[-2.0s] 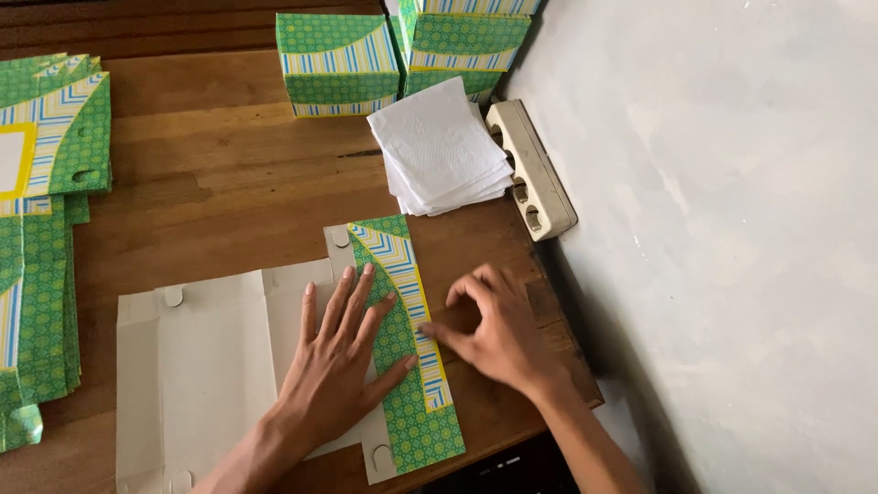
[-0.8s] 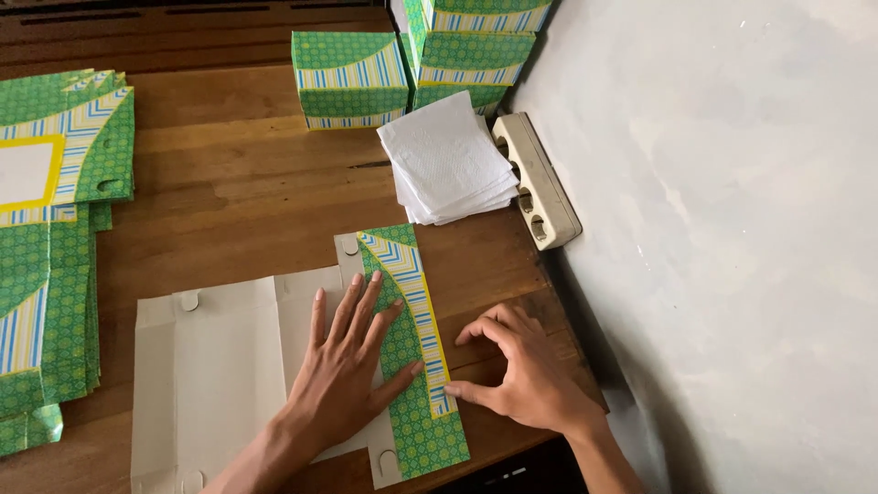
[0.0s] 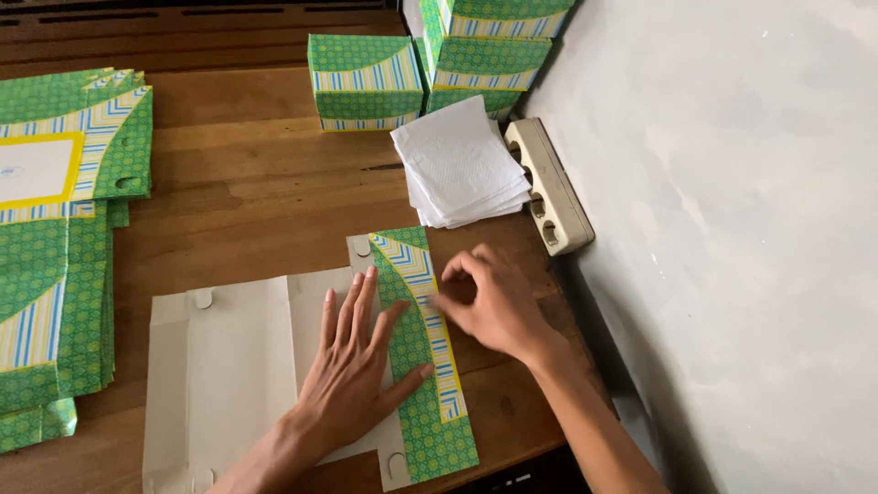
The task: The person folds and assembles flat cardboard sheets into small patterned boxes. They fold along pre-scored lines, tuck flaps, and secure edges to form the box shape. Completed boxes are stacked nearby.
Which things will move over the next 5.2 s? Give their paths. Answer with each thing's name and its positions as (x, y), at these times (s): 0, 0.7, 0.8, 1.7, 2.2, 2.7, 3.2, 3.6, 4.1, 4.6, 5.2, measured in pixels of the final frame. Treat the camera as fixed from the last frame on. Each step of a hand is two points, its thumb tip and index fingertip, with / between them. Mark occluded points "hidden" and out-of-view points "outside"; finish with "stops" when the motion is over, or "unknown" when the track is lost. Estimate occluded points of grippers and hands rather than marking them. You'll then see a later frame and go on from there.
green patterned cardboard box blank: (313, 368) (302, 372) (306, 372) (331, 375) (336, 378) (317, 386) stops
left hand: (432, 366)/(406, 306) (328, 300)/(348, 286) (301, 308)/(332, 286) outside/(171, 205) (390, 380)/(391, 305) (417, 409)/(412, 301) (420, 407)/(420, 327) stops
right hand: (429, 301)/(448, 283) (463, 342)/(450, 352) (485, 342)/(476, 367) (492, 329)/(495, 323) (479, 333)/(489, 332) (455, 378)/(448, 353) (443, 395)/(447, 351) (448, 383)/(460, 344) (431, 288)/(462, 287) (438, 372)/(470, 359) (448, 404)/(469, 396)

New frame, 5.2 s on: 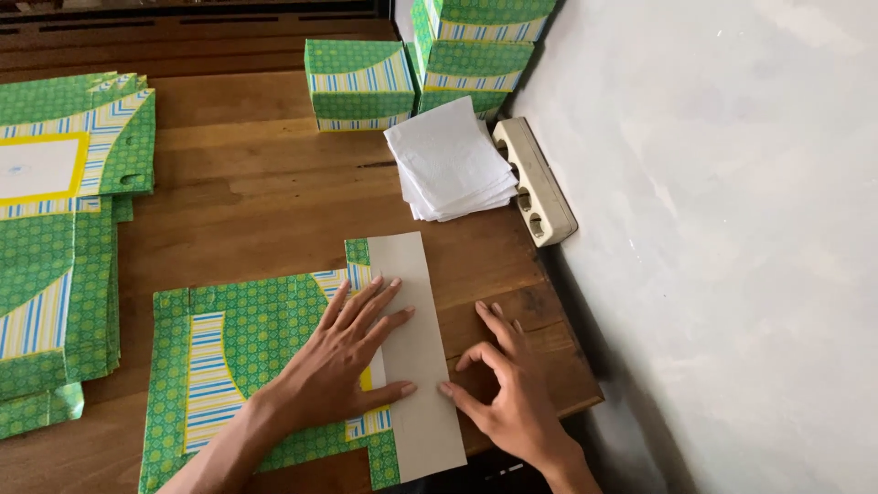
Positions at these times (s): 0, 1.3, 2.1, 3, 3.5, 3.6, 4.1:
green patterned cardboard box blank: (313, 370) (313, 371) (319, 368) (180, 275) (298, 353) (314, 346) (312, 342)
left hand: (415, 388)/(414, 312) (401, 336)/(361, 266) (408, 332)/(391, 304) (166, 438)/(122, 405) (319, 475)/(253, 452) (357, 492)/(359, 476) (409, 450)/(395, 408)
right hand: (443, 385)/(463, 378) (439, 404)/(449, 353) (447, 286)/(455, 294) (446, 359)/(440, 384) (441, 421)/(426, 436) (451, 417)/(445, 410) (453, 403)/(459, 386)

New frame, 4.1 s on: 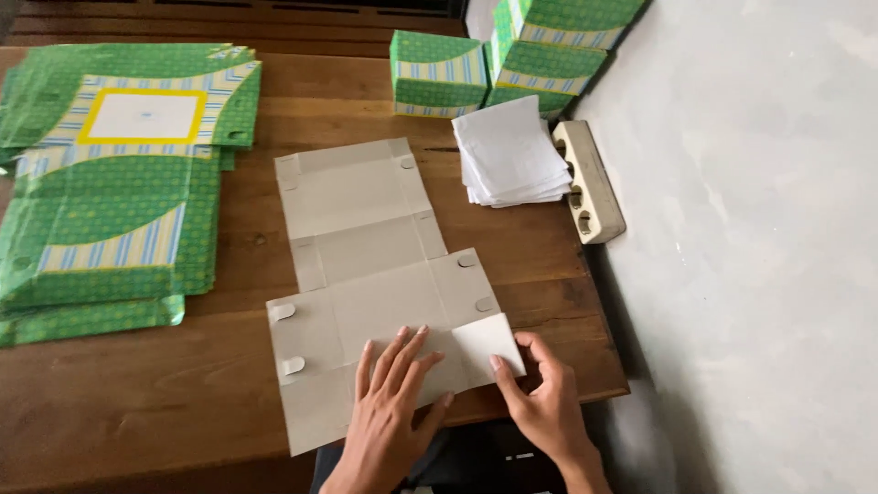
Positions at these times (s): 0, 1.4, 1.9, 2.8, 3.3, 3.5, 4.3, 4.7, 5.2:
left hand: (449, 396)/(442, 357) (423, 378)/(441, 356) (425, 375)/(441, 359) (428, 374)/(442, 357) (424, 370)/(441, 358) (424, 370)/(440, 358) (427, 368)/(440, 356) (419, 376)/(435, 345) (297, 399)/(311, 379)
right hand: (494, 361)/(500, 349) (451, 340)/(468, 289) (450, 333)/(474, 286) (457, 353)/(477, 295) (447, 318)/(467, 270) (457, 342)/(470, 289) (455, 329)/(477, 275) (456, 351)/(443, 307) (447, 373)/(388, 323)

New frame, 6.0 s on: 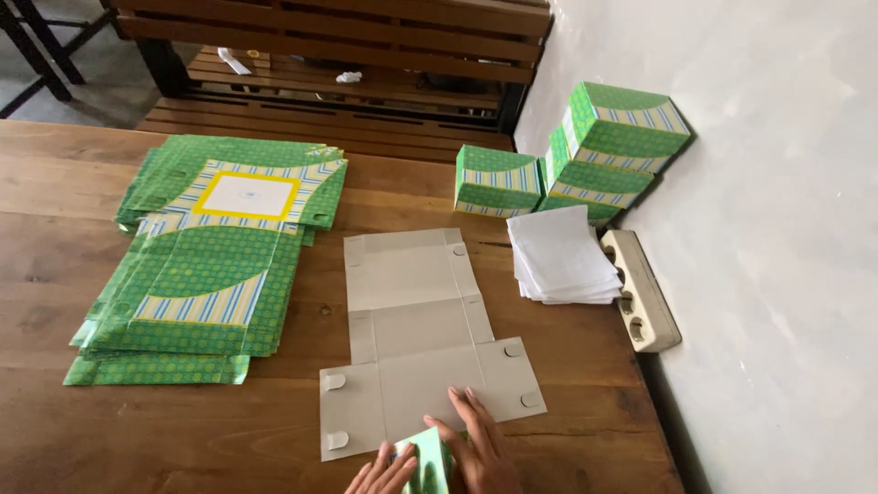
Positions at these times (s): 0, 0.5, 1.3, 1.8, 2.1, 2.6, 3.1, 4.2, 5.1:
left hand: (418, 488)/(417, 455) outside/(421, 463) outside/(396, 390) outside/(397, 392) (394, 455)/(395, 393) (401, 466)/(399, 395) outside/(400, 397) (404, 463)/(399, 396) (401, 457)/(407, 408)
right hand: (428, 466)/(426, 418) (433, 483)/(426, 424) (424, 482)/(423, 419) (423, 481)/(422, 421) (423, 480)/(421, 421) (423, 482)/(421, 420) (420, 481)/(421, 420) (420, 480)/(421, 419) (495, 478)/(454, 461)

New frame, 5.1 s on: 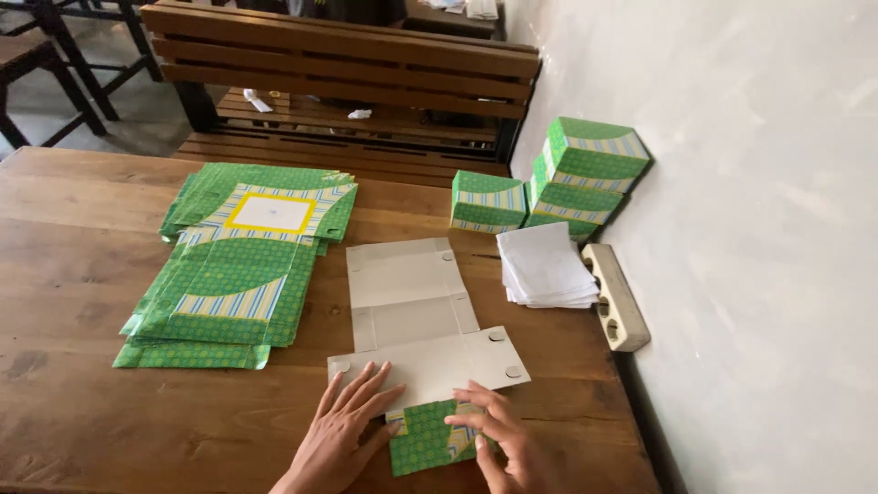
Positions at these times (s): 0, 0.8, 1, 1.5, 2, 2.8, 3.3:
green patterned cardboard box blank: (418, 349) (423, 363) (431, 362) (429, 360) (423, 361) stops
left hand: (400, 428)/(407, 387) (360, 427)/(377, 440) (352, 458)/(350, 439) (363, 442)/(344, 431) (374, 417)/(355, 398) (490, 492)/(440, 408) (488, 486)/(450, 411)
right hand: (478, 436)/(445, 424) (499, 442)/(470, 411) (514, 413)/(518, 418) (519, 416)/(526, 406) (496, 417)/(510, 413) (453, 441)/(464, 402) (476, 429)/(459, 404)

